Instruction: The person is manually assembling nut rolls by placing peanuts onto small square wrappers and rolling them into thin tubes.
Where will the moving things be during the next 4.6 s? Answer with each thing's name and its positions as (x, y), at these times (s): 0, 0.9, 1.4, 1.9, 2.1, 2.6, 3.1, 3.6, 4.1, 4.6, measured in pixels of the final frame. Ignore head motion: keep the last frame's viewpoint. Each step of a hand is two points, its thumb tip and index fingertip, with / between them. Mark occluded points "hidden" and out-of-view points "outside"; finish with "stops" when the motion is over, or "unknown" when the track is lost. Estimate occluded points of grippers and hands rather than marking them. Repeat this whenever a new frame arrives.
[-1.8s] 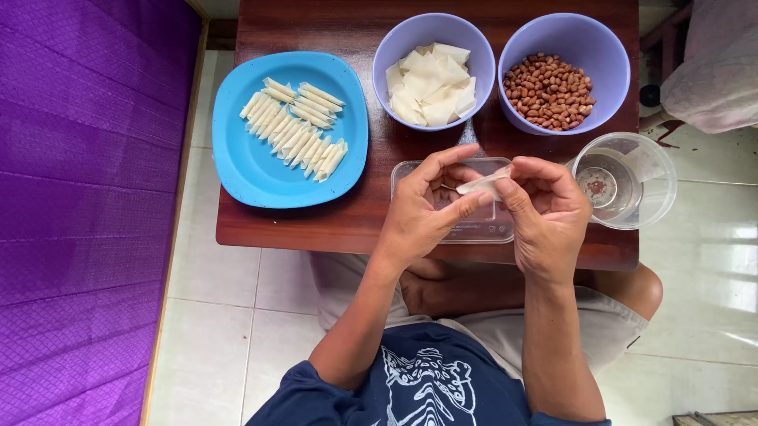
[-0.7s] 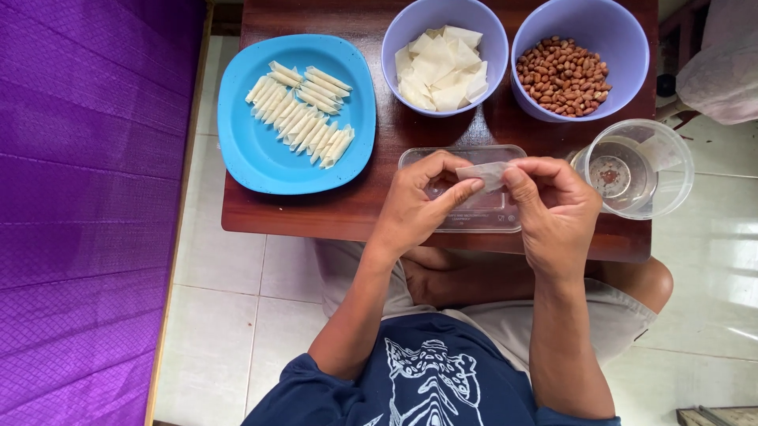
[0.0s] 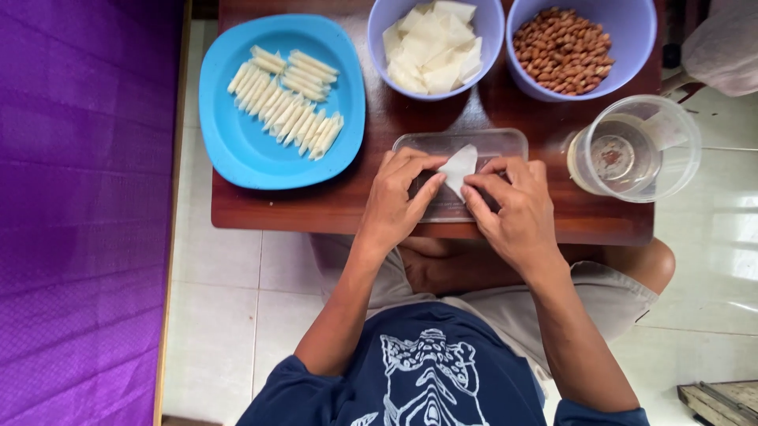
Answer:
pinch of peanuts: hidden hidden hidden hidden hidden (554, 29) (541, 76) hidden hidden hidden
left hand: (444, 177)/(448, 160) (517, 41)/(542, 20) (522, 41)/(542, 23) (520, 44)/(544, 28) (516, 45)/(539, 30) (512, 50)/(535, 32) (535, 73)/(553, 62) (457, 197)/(459, 185) stops
right hand: (463, 188)/(466, 181) (578, 36)/(571, 7) (568, 64)/(567, 46) (577, 64)/(572, 64) (584, 46)/(576, 48) (569, 35)/(562, 38) (553, 83)/(539, 82) (465, 186)/(466, 182) (461, 186)/(463, 183) (467, 189)/(462, 180)

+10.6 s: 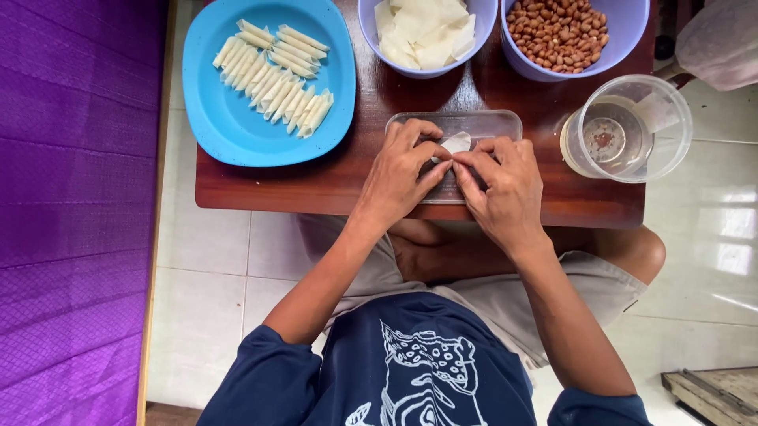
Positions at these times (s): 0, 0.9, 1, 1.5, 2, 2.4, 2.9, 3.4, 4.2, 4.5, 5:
small white wrapper: (457, 144) (454, 147) (454, 150) (453, 145) (445, 131) (466, 121) (475, 139) (470, 136) (470, 148) (459, 153) (422, 125)
left hand: (448, 165)/(446, 160) (446, 162)/(442, 156) (447, 163)/(442, 159) (446, 160)/(441, 156) (426, 133)/(430, 115) (464, 139)/(461, 129) (470, 151)/(468, 128) (461, 154)/(464, 139) (473, 149)/(473, 135) (461, 146)/(462, 136) (429, 146)/(423, 122)
right hand: (456, 162)/(458, 161) (454, 161)/(456, 159) (454, 163)/(456, 161) (452, 157)/(451, 156) (458, 133)/(456, 132) (472, 126)/(465, 126) (482, 143)/(468, 154) (483, 149)/(479, 144) (471, 154)/(464, 169) (463, 157)/(456, 170) (430, 134)/(421, 149)

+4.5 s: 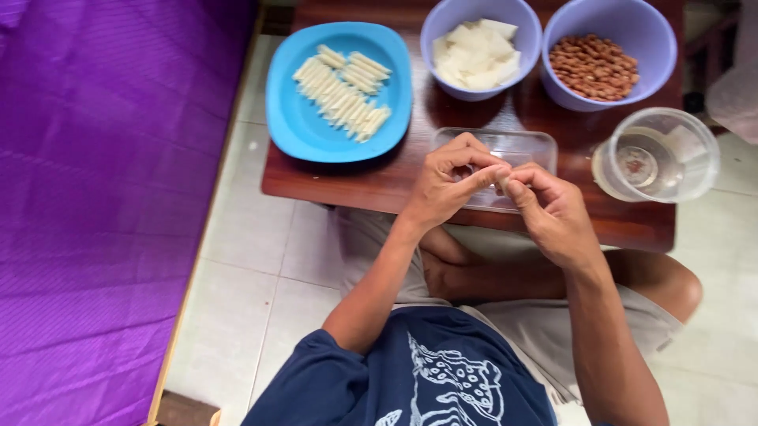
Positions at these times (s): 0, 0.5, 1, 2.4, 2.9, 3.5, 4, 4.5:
small white wrapper: (502, 180) (468, 153) (465, 160) (482, 155) (345, 67) (316, 31) stops
left hand: (506, 173)/(507, 164) (475, 170)/(472, 149) (473, 176)/(470, 155) (487, 168)/(484, 143) (309, 66)/(310, 50) (310, 26)/(316, 13) (311, 26)/(315, 12) (379, 28)/(381, 11)
right hand: (505, 183)/(497, 195) (477, 161)/(466, 174) (474, 165)/(467, 183) (486, 167)/(481, 173) (356, 70)/(366, 72) (338, 27)/(343, 29) (337, 17)/(343, 19) (513, 18)/(516, 19)

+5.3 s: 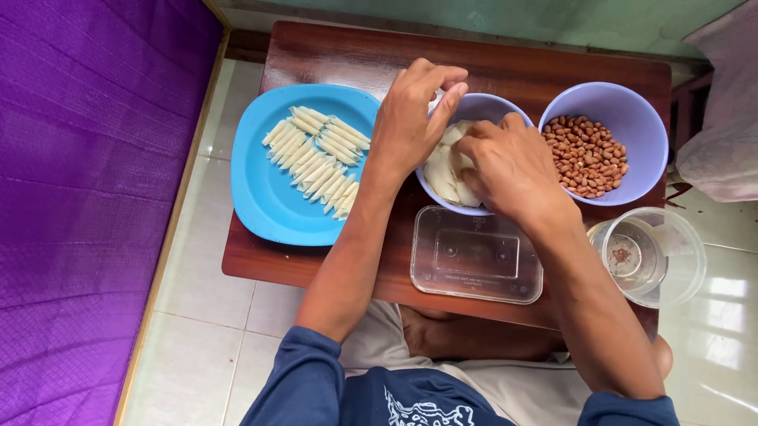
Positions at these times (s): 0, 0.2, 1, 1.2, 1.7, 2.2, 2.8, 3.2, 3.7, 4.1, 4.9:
small white wrapper: hidden (472, 134) (480, 119) (476, 113) (463, 136) (469, 124) (475, 129) (460, 132) (467, 132) (466, 132) (469, 127)
left hand: (463, 90)/(463, 78) (456, 93)/(464, 83) (465, 122)/(463, 122) (461, 116)/(458, 117) (462, 118)/(463, 113) (454, 108)/(469, 99) (461, 131)/(465, 117) (460, 125)/(456, 122) (462, 133)/(455, 127) (457, 119)/(458, 117) (459, 127)/(454, 125)
right hand: (471, 174)/(464, 165) (481, 149)/(479, 142) (467, 144)/(487, 123) (470, 147)/(471, 114) (473, 132)/(466, 125) (479, 125)/(473, 114) (472, 131)/(481, 92) (476, 133)/(479, 114) (483, 121)/(481, 116) (490, 119)/(488, 111) (482, 124)/(480, 113)

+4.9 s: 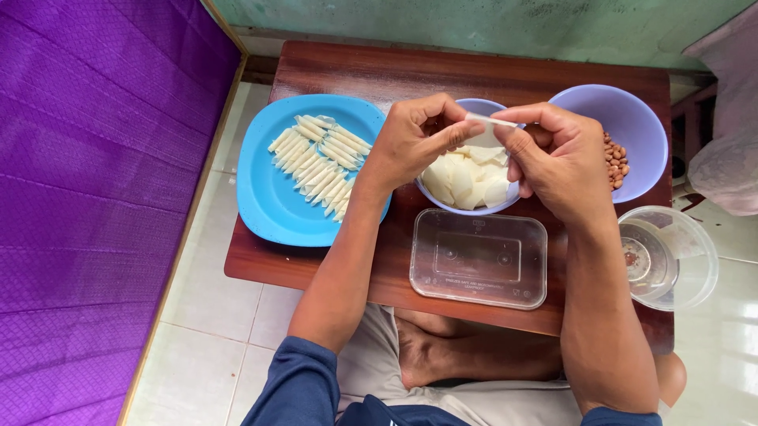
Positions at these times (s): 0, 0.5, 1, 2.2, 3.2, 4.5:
small white wrapper: (488, 129) (490, 126) (485, 135) (480, 139) (522, 218) (488, 243)
left hand: (478, 129)/(473, 128) (483, 133)/(485, 116) (481, 135)/(480, 121) (466, 136)/(464, 134) (488, 225)/(497, 204) (485, 228)/(492, 221)
right hand: (502, 126)/(498, 116) (492, 134)/(501, 110) (496, 127)/(505, 93) (494, 129)/(499, 98) (542, 220)/(543, 196) (492, 246)/(505, 215)

